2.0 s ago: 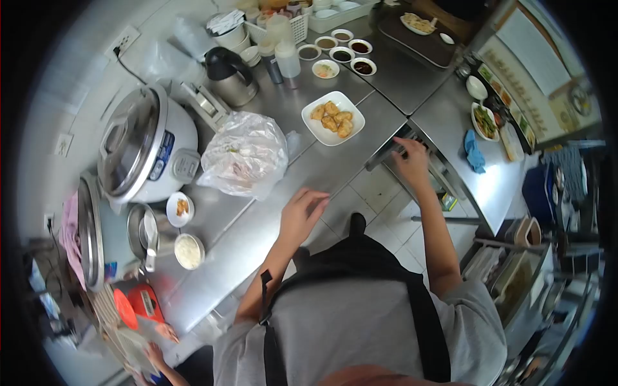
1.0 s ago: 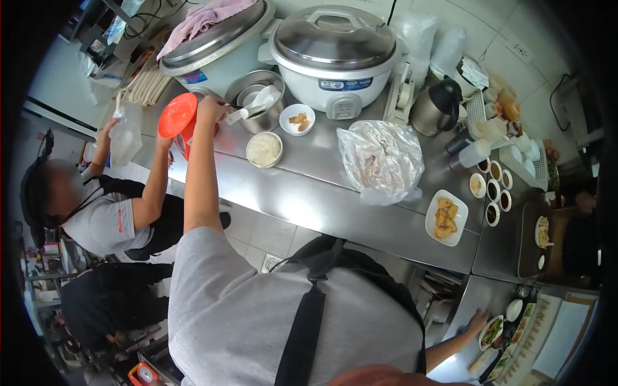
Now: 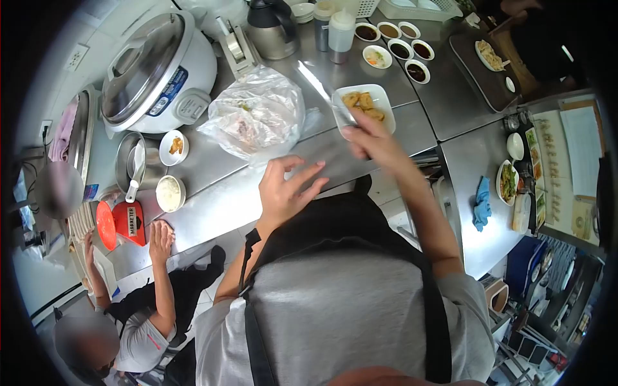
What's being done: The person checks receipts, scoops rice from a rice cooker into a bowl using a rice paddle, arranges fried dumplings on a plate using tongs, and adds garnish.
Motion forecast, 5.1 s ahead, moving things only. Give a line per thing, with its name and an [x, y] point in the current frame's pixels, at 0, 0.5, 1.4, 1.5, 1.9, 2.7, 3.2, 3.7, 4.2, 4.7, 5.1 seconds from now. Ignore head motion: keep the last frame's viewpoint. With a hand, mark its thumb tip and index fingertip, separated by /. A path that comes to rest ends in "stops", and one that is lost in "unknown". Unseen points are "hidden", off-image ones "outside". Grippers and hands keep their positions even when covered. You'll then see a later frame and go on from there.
metal tongs: [326, 94] [398, 104] [388, 92] [387, 93] [399, 91] [399, 96] [398, 95] [404, 91] [404, 108] [405, 103] [397, 98]
fried dumpling: [365, 100] [365, 100] [369, 100] [369, 100] [378, 100] [374, 102] [375, 101] [377, 104] [374, 106] [382, 100] [375, 102]
left hand: [318, 174]/[320, 162] [358, 106]/[359, 98] [351, 99]/[348, 90] [351, 100]/[349, 89] [349, 99]/[349, 92] [356, 104]/[360, 94] [355, 102]/[359, 96] [366, 105]/[373, 99] [368, 108]/[374, 99] [376, 105]/[368, 98] [366, 103]/[364, 93]
right hand: [347, 130]/[341, 115] [417, 117]/[414, 111] [413, 95]/[401, 83] [411, 95]/[401, 84] [421, 91]/[413, 83] [419, 94]/[422, 94] [425, 100]/[407, 83] [432, 99]/[417, 85] [434, 117]/[417, 101] [431, 112]/[416, 98] [422, 101]/[408, 94]

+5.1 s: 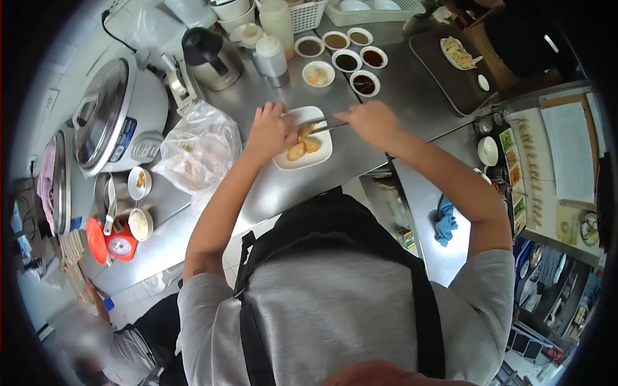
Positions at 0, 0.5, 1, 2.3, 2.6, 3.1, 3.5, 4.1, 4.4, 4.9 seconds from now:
metal tongs: [326, 124] [332, 122] [336, 141] [323, 139] [322, 139] [332, 131] [339, 139] [341, 148] [339, 147] [329, 122]
left hand: [295, 133]/[293, 122] [281, 146]/[278, 139] [284, 150]/[280, 140] [304, 156]/[294, 151] [303, 150]/[290, 151] [297, 150]/[287, 154] [287, 153]/[280, 153] [303, 157]/[293, 157] [302, 155]/[296, 154] [288, 135]/[281, 127]
right hand: [354, 123]/[340, 117] [362, 131]/[344, 113] [358, 149]/[353, 138] [349, 143]/[345, 135] [349, 138]/[349, 137] [361, 135]/[351, 121] [366, 144]/[355, 127] [365, 157]/[359, 143] [363, 155]/[355, 141] [356, 130]/[344, 116]

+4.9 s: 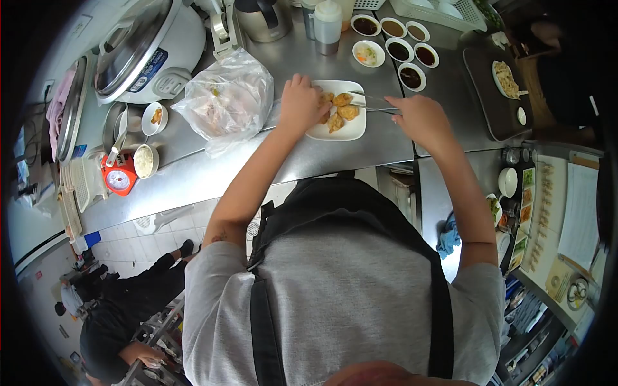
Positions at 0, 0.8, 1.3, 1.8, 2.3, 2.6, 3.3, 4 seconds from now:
metal tongs: [373, 102] [369, 103] [368, 117] [367, 118] [371, 119] [372, 101] [107, 130] hidden
blue cloth: [448, 234] [448, 234] [448, 234] [448, 234] [448, 234] [448, 234] [454, 223] [457, 218]
left hand: [325, 104]/[320, 94] [322, 96]/[332, 94] [317, 125]/[319, 115] [315, 122]/[319, 114] [317, 121]/[315, 115] [321, 118]/[317, 110] [112, 134]/[120, 137] [114, 105]/[111, 93]
right hand: [397, 118]/[389, 100] [393, 114]/[384, 98] [394, 129]/[386, 115] [391, 131]/[381, 114] [393, 132]/[384, 116] [394, 122]/[387, 97] [358, 110]/[354, 94] [452, 220]/[460, 220]

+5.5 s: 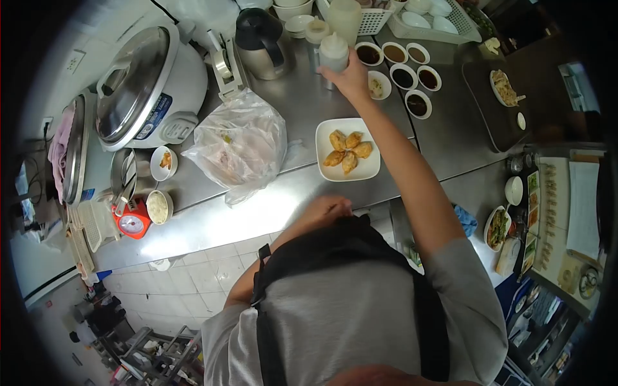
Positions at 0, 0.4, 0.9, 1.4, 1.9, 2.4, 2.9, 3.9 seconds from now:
white square plate: [348, 149] [348, 149] [348, 149] [348, 149] [349, 156] [425, 181] [460, 196] [467, 201]
fried dumpling: [338, 140] [338, 140] [338, 140] [338, 140] [352, 147] [420, 172] [452, 187] [453, 186]
fried dumpling: [353, 140] [353, 140] [353, 140] [353, 140] [362, 158] [430, 190] [464, 206] [472, 211]
fried dumpling: [363, 150] [363, 150] [363, 150] [363, 150] [355, 168] [431, 200] [468, 213] [482, 218]
fried dumpling: [350, 162] [350, 162] [350, 162] [350, 162] [341, 161] [423, 189] [463, 200] [472, 210]
fried dumpling: [334, 158] [334, 158] [334, 158] [334, 158] [341, 142] [415, 167] [451, 179] [446, 185]
squeeze bottle of dark sauce: [333, 58] [389, 121] [407, 127] [385, 108] [334, 65] [342, 75] stops
blue cloth: [464, 220] [464, 220] [464, 220] [464, 220] [464, 220] [458, 234] [463, 252] [463, 252]
left hand: [351, 206]/[347, 214] [315, 192]/[311, 200] [309, 184]/[309, 180] [314, 181]/[306, 162] [328, 175]/[329, 160] [401, 190]/[405, 176] [443, 195]/[445, 186] [453, 179]/[452, 157]
right hand: [320, 69]/[347, 45] [400, 137]/[390, 100] [395, 132]/[379, 119] [392, 124]/[380, 91] [326, 89]/[348, 51] [454, 226]/[456, 224] [521, 255]/[516, 256] [536, 254]/[536, 255]

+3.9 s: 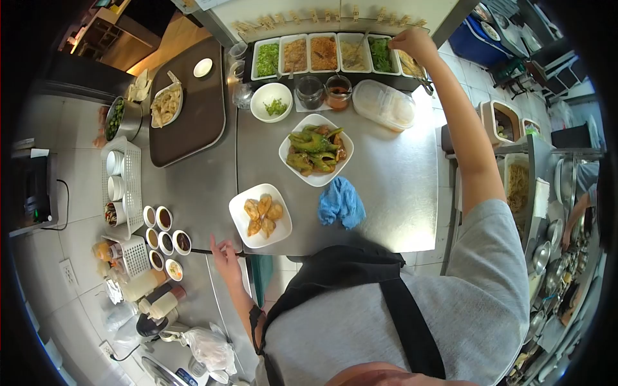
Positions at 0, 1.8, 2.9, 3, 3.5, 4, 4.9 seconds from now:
blue cloth: [341, 203] [341, 203] [341, 203] [341, 203] [341, 203] [339, 218] [355, 210]
left hand: [229, 244]/[212, 235] [206, 237]/[195, 227] [218, 275]/[207, 270] [218, 273]/[207, 268] [217, 273]/[206, 267] [324, 246]/[323, 233] [347, 253]/[354, 237]
right hand: [390, 44]/[394, 41] [508, 153]/[512, 158] [265, 213]/[269, 203] [262, 208]/[264, 199] [268, 208]/[273, 196] [334, 236]/[336, 231] [350, 237]/[343, 223]

